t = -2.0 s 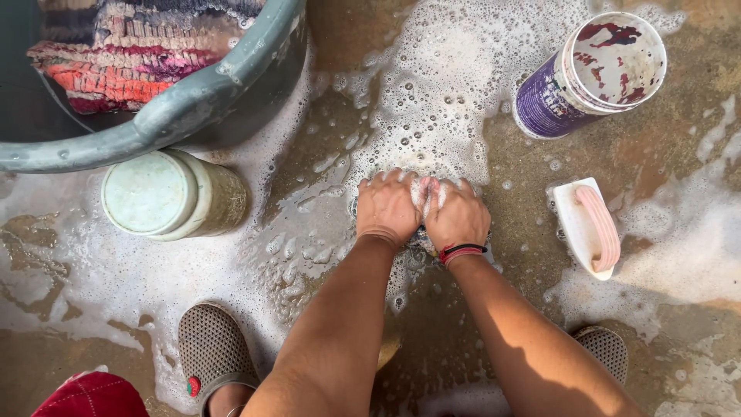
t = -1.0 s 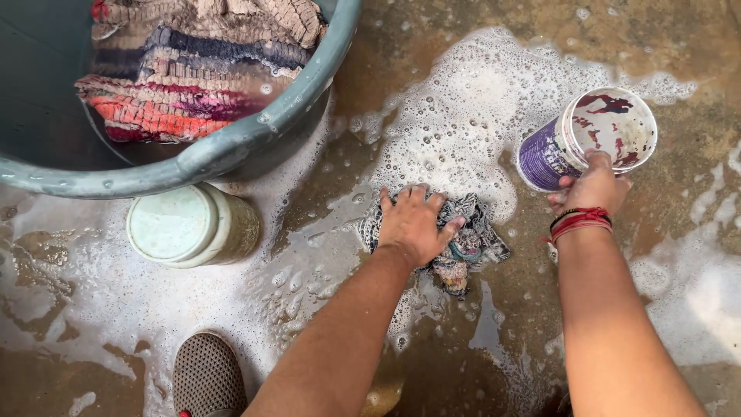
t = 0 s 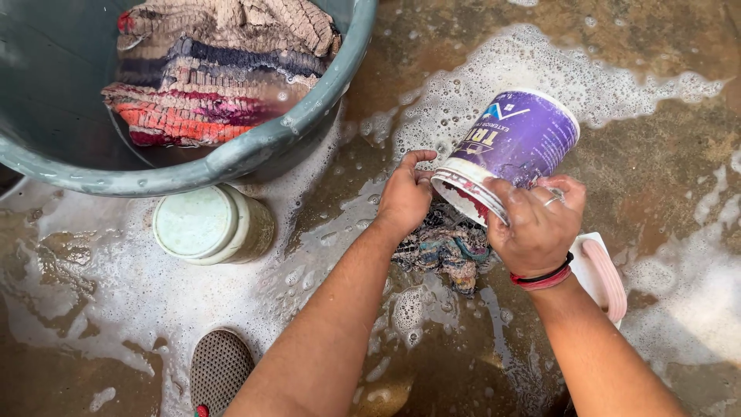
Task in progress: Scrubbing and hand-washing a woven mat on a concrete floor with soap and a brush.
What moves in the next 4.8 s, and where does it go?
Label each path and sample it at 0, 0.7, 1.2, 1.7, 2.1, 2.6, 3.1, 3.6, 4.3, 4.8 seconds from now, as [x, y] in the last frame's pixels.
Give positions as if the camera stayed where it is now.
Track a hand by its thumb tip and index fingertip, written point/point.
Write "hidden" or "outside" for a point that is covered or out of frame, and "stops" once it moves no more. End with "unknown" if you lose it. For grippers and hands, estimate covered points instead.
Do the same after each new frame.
dark multicolored woven mat: [443, 246] [486, 203] [486, 203] [486, 203] [486, 203] [486, 203] [486, 203] [486, 203] [486, 203] [454, 242]
purple and white paint bucket: [507, 156] outside [250, 71] [262, 80] [198, 67] [204, 80] [190, 76] outside [498, 6] [518, 176]
left hand: [427, 174]/[436, 166] [285, 2]/outside [226, 99]/[208, 90] [214, 56]/[218, 55] [242, 75]/[240, 73] [262, 105]/[251, 87] [239, 84]/[235, 80] outside outside [468, 242]/[436, 205]
right hand: [503, 194]/[494, 178] outside [294, 74]/[293, 50] [278, 86]/[290, 22] [280, 82]/[293, 56] [274, 84]/[297, 80] [268, 84]/[288, 52] [237, 6]/outside [568, 10]/outside [528, 185]/[520, 153]

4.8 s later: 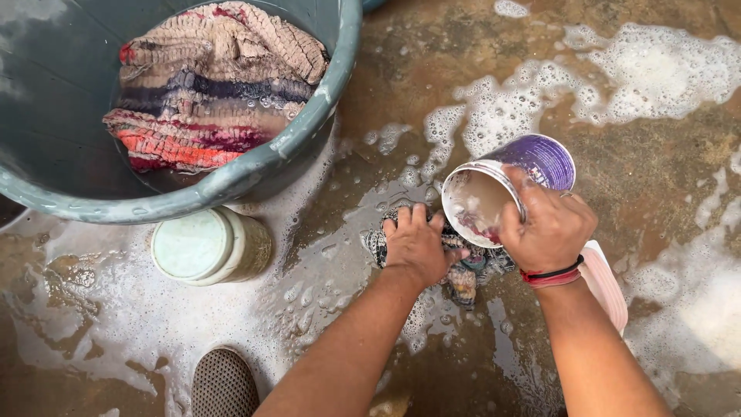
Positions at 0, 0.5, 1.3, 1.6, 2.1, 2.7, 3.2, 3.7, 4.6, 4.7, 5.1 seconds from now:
dark multicolored woven mat: [452, 255] [445, 251] [448, 250] [444, 254] [446, 249] [433, 266] [434, 292] [438, 267] [425, 282] [427, 268] [422, 286]
purple and white paint bucket: [507, 189] [533, 187] [527, 193] [515, 174] [547, 178] [555, 177] stops
left hand: [467, 254]/[436, 218] [455, 262]/[455, 209] [459, 267]/[446, 205] [461, 270]/[436, 218] [421, 222]/[414, 203] [424, 254]/[418, 242] [414, 282]/[414, 279] [429, 253]/[423, 234] [424, 240]/[418, 247] [424, 223]/[410, 219] [412, 295]/[409, 289]
right hand: [522, 197]/[511, 166] [543, 202]/[532, 176] [543, 199]/[540, 173] [500, 207]/[485, 185] [629, 191]/[618, 197] [437, 265]/[446, 270] [440, 298]/[435, 279] [447, 237]/[454, 234] [431, 248]/[437, 252] [434, 231]/[444, 224] [429, 291]/[435, 285]

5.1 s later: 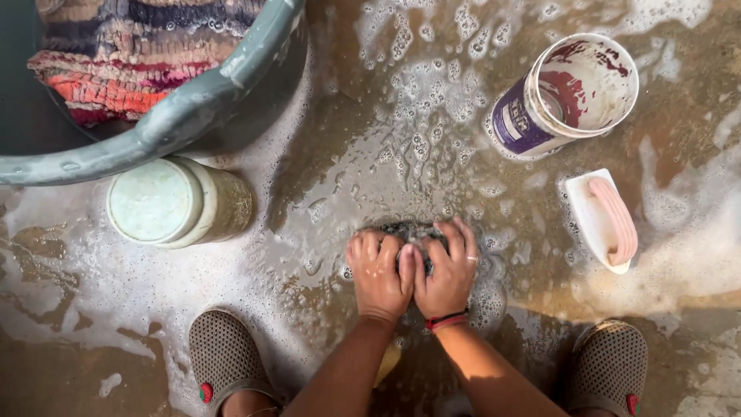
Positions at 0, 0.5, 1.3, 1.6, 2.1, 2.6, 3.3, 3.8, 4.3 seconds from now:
dark multicolored woven mat: [411, 246] [421, 221] [407, 249] [412, 244] [417, 239] [420, 260] [417, 254] [422, 239] [427, 227]
left hand: [401, 255]/[398, 248] [379, 167]/[365, 157] [415, 221]/[402, 212] [416, 207]/[402, 207] [417, 188]/[405, 203] [406, 265]/[408, 241] [411, 241]/[404, 234] [414, 199]/[402, 210] [397, 191]/[374, 162]
right hand: [419, 249]/[426, 242] [449, 193]/[462, 171] [417, 217]/[430, 209] [426, 193]/[429, 215] [436, 176]/[438, 195] [417, 247]/[425, 237] [421, 230]/[429, 232] [430, 193]/[438, 209] [472, 181]/[476, 173]

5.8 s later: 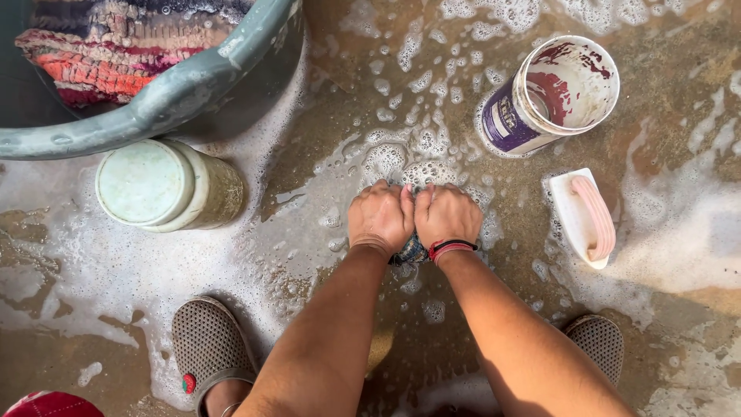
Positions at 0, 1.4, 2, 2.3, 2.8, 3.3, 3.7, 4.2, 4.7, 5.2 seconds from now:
dark multicolored woven mat: [412, 229] [411, 188] [422, 197] [402, 181] [414, 184] [400, 169] [407, 169] [404, 170] [409, 163] [412, 162]
left hand: [407, 189]/[398, 202] [379, 181]/[333, 176] [355, 131]/[339, 139] [357, 171]/[332, 156] [358, 152]/[329, 144] [339, 146]/[326, 150] [358, 163]/[346, 148] [354, 172]/[348, 157] [382, 176]/[386, 168] [392, 170]/[393, 169]
right hand: [427, 185]/[432, 201] [421, 199]/[446, 179] [474, 157]/[471, 147] [438, 179]/[457, 149] [452, 180]/[454, 160] [445, 200]/[456, 174] [475, 168]/[468, 158] [469, 169]/[475, 159] [415, 167]/[409, 146] [416, 173]/[417, 165]

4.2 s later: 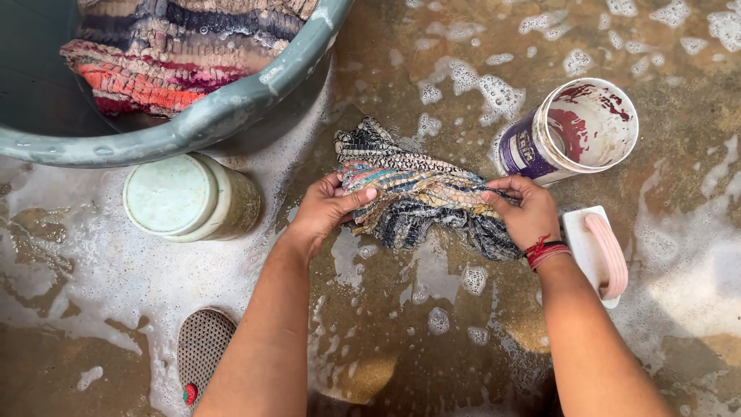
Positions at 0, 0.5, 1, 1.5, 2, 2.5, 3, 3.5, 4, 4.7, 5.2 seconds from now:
dark multicolored woven mat: [420, 195] [428, 189] [430, 188] [428, 186] [427, 193] [433, 186] [429, 186] [434, 181] [438, 152] [427, 180] [422, 177]
white scrub brush with pink handle: [597, 255] [597, 255] [597, 255] [597, 255] [597, 255] [597, 255] [597, 255] [597, 255] [597, 255] [597, 255] [576, 270]
left hand: [372, 193]/[366, 179] [400, 200]/[404, 191] [411, 194]/[411, 193] [396, 164]/[405, 176] [374, 203]/[358, 161] [400, 218]/[375, 189] [396, 195]/[379, 196] [396, 231]/[387, 203] [391, 216]/[385, 189] [401, 268]/[380, 196] [376, 237]/[362, 198]
right hand: [484, 197]/[490, 188] [434, 194]/[430, 173] [434, 199]/[435, 191] [440, 185]/[429, 189] [485, 198]/[488, 176] [445, 229]/[466, 205] [512, 181]/[501, 170] [457, 220]/[471, 226] [428, 210]/[419, 191] [477, 208]/[487, 196] [551, 253]/[606, 226]

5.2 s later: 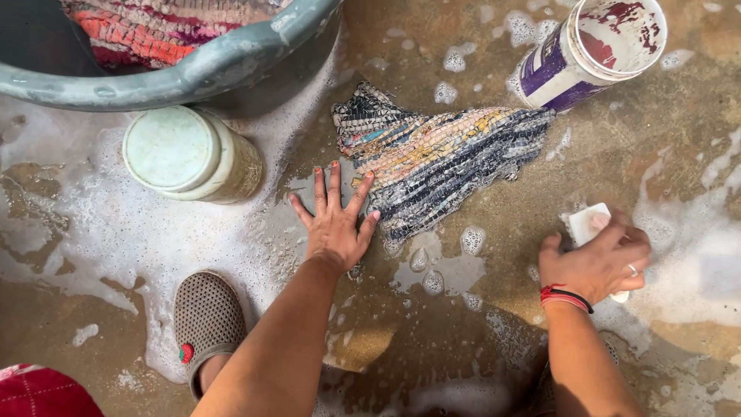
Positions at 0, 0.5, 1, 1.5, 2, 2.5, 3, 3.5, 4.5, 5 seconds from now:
dark multicolored woven mat: [434, 160] [434, 161] [437, 157] [441, 169] [439, 172] [437, 170] [443, 166] [446, 164] [452, 149] [471, 123]
white scrub brush with pink handle: [599, 243] [559, 236] [385, 233] [383, 258] [378, 275] [375, 236] [382, 197] [382, 181] [470, 143] [435, 179]
left hand: [384, 217]/[372, 177] [366, 199]/[362, 159] [359, 169]/[362, 153] [376, 165]/[360, 140] [374, 171]/[364, 157] [372, 173]/[361, 160] [365, 179]/[363, 157] [362, 188]/[365, 156] [386, 186]/[377, 150] [406, 196]/[407, 144]
right hand: [558, 243]/[615, 218] [538, 245]/[580, 223] [387, 254]/[378, 213] [387, 277]/[376, 230] [383, 292]/[371, 245] [383, 260]/[371, 213] [387, 217]/[381, 176] [385, 210]/[382, 169] [465, 166]/[481, 119] [434, 203]/[442, 156]

